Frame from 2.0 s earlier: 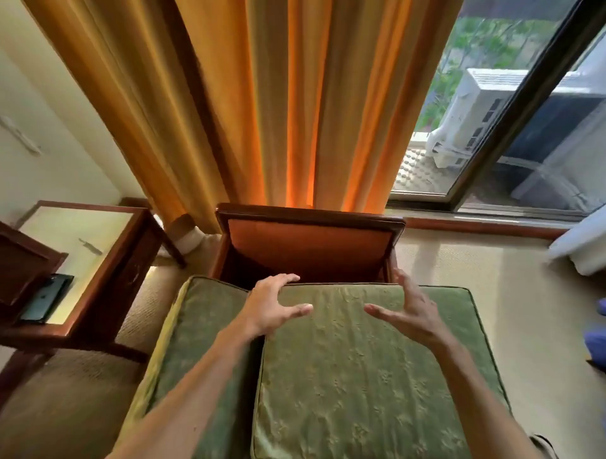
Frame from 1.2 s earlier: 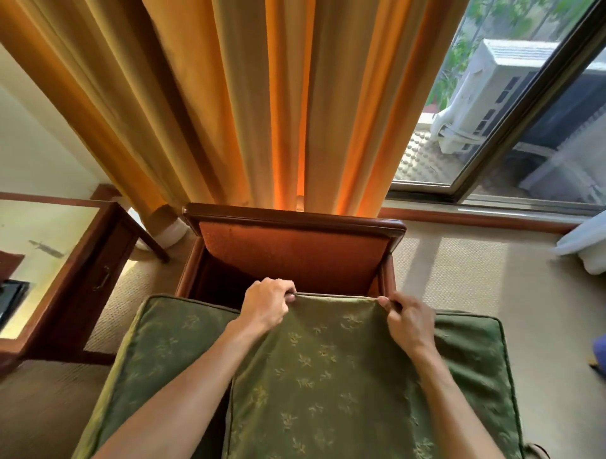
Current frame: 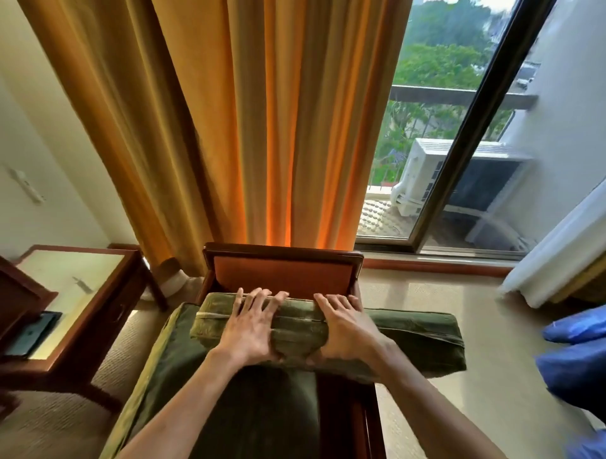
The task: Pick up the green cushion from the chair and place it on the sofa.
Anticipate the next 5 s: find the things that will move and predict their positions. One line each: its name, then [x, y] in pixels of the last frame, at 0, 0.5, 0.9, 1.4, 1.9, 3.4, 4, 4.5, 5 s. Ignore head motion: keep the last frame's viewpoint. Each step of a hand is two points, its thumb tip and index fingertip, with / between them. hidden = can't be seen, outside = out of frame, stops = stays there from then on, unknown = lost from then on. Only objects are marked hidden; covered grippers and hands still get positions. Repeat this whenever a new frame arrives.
green patterned cushion: [327, 339] [338, 335] [334, 349] outside hidden hidden hidden hidden hidden
left hand: [293, 356]/[285, 289] [297, 356]/[278, 307] [290, 391]/[258, 343] outside unknown
right hand: [310, 356]/[318, 289] [384, 349]/[382, 302] [386, 355]/[379, 309] outside unknown

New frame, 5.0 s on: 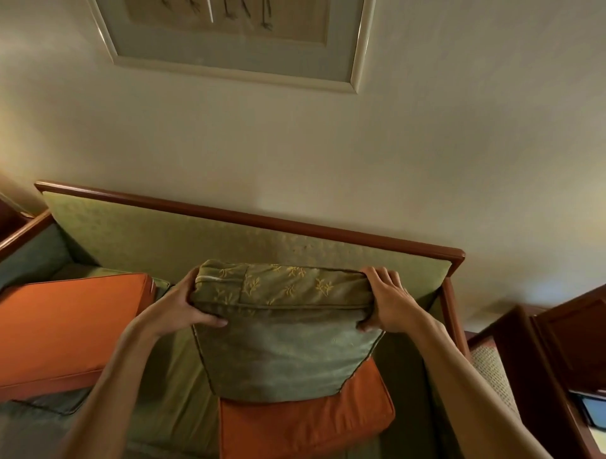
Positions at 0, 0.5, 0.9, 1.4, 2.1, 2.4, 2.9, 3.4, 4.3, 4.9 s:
green patterned cushion: [284, 331] [301, 337] [328, 348] [291, 361] [248, 347] [250, 341] [228, 299] [187, 230] [193, 226] [184, 242]
left hand: [229, 332]/[219, 271] [369, 343]/[372, 276] [390, 325]/[389, 240] [232, 336]/[234, 275] [227, 357]/[237, 288] [223, 351]/[227, 296] [209, 309]/[212, 268] [177, 246]/[186, 216] [198, 244]/[206, 211] [178, 215]/[173, 195]
right hand: [355, 330]/[360, 268] [367, 345]/[374, 286] [378, 316]/[371, 266] [265, 347]/[282, 277] [281, 364]/[293, 301] [278, 351]/[286, 309] [263, 302]/[267, 274] [219, 247]/[226, 227] [202, 241]/[213, 212] [226, 223]/[253, 215]

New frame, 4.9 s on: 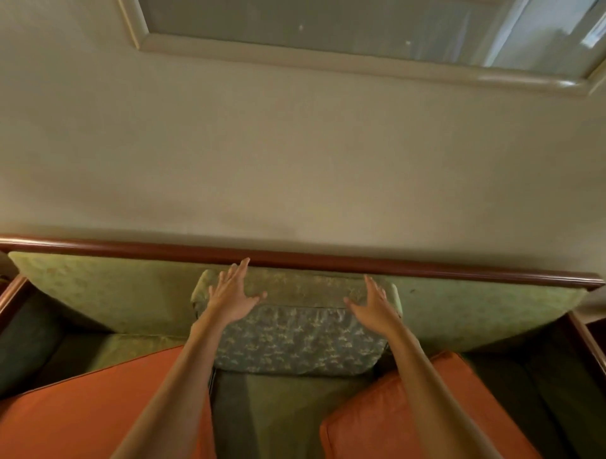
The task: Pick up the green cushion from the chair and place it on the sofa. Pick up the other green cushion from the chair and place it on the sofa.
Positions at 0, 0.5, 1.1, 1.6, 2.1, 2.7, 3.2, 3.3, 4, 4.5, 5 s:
left hand: [269, 293]/[244, 256] outside/[509, 347] unknown
right hand: [344, 297]/[369, 273] outside unknown

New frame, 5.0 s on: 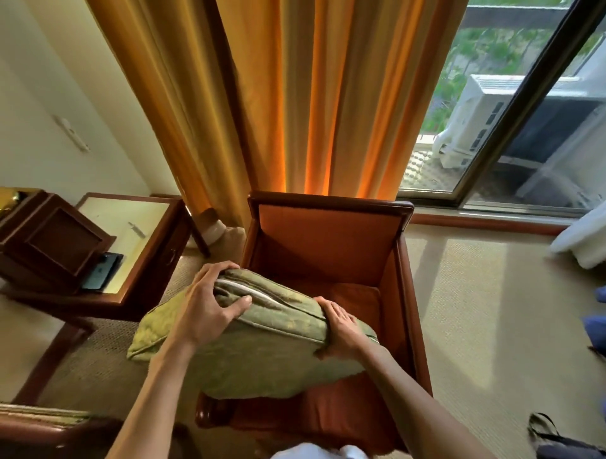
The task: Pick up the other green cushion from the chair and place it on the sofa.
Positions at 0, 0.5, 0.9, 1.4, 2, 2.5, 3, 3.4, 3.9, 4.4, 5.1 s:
green patterned cushion: [260, 336] [288, 333] [340, 304] [354, 308] [361, 304] [339, 281] [322, 318] [324, 321] [324, 310] [325, 331] [247, 427]
left hand: [252, 300]/[240, 269] [318, 253]/[297, 237] [277, 307]/[247, 261] [315, 306]/[294, 262] [313, 354]/[288, 297] [262, 273]/[262, 253] [279, 314]/[274, 294] [305, 327]/[303, 281] [260, 318]/[259, 266] [264, 354]/[262, 333] outside
right hand: [316, 360]/[318, 298] [296, 317]/[291, 243] [388, 284]/[380, 249] [306, 303]/[313, 241] [355, 268]/[324, 246] [445, 263]/[439, 235] [410, 328]/[413, 303] [334, 333]/[342, 286] [352, 321]/[359, 276] [358, 329]/[355, 313] [286, 433]/[272, 380]

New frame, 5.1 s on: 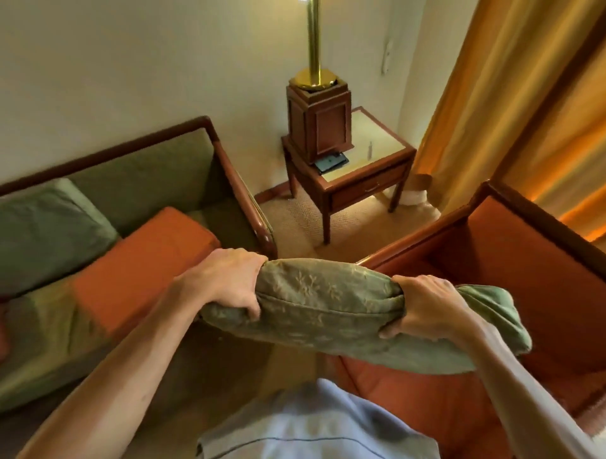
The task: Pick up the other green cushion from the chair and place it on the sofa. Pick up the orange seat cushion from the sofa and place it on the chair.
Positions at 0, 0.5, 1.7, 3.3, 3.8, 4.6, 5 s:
green patterned cushion: [350, 315] [170, 309] [22, 243] [61, 242] stops
orange seat cushion: [142, 270] [142, 270] [142, 270] [142, 270] [143, 263] [174, 289] [171, 291]
left hand: [265, 320]/[266, 280] [4, 376]/[2, 332] outside [38, 253]/[20, 265] [88, 257]/[71, 279] [134, 294]/[100, 302] [107, 270]/[96, 266]
right hand: [382, 338]/[400, 303] [147, 325]/[165, 278] outside [47, 227]/[82, 218] [124, 223]/[157, 206] [172, 256]/[189, 228] [133, 248]/[138, 236]

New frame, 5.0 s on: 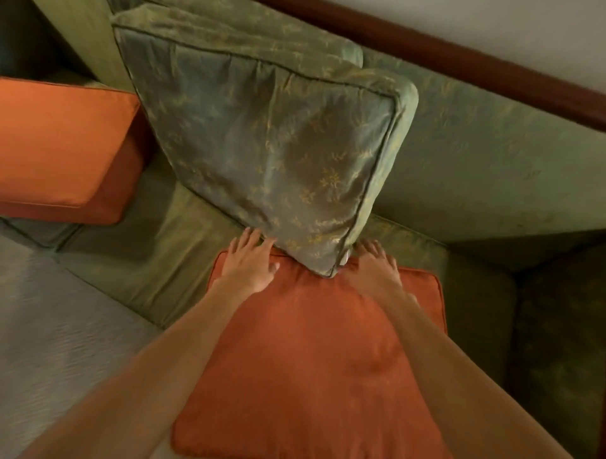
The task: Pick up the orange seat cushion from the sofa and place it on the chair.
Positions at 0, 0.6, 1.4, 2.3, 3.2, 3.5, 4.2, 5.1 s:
orange seat cushion: [317, 364] [321, 366] [357, 288] [363, 276] hidden hidden hidden hidden
left hand: [279, 260]/[273, 232] [290, 275]/[290, 266] [270, 276]/[269, 258] [300, 285]/[315, 214] unknown
right hand: [338, 266]/[356, 242] [341, 280]/[343, 283] [376, 319]/[404, 265] [432, 327]/[442, 262] unknown

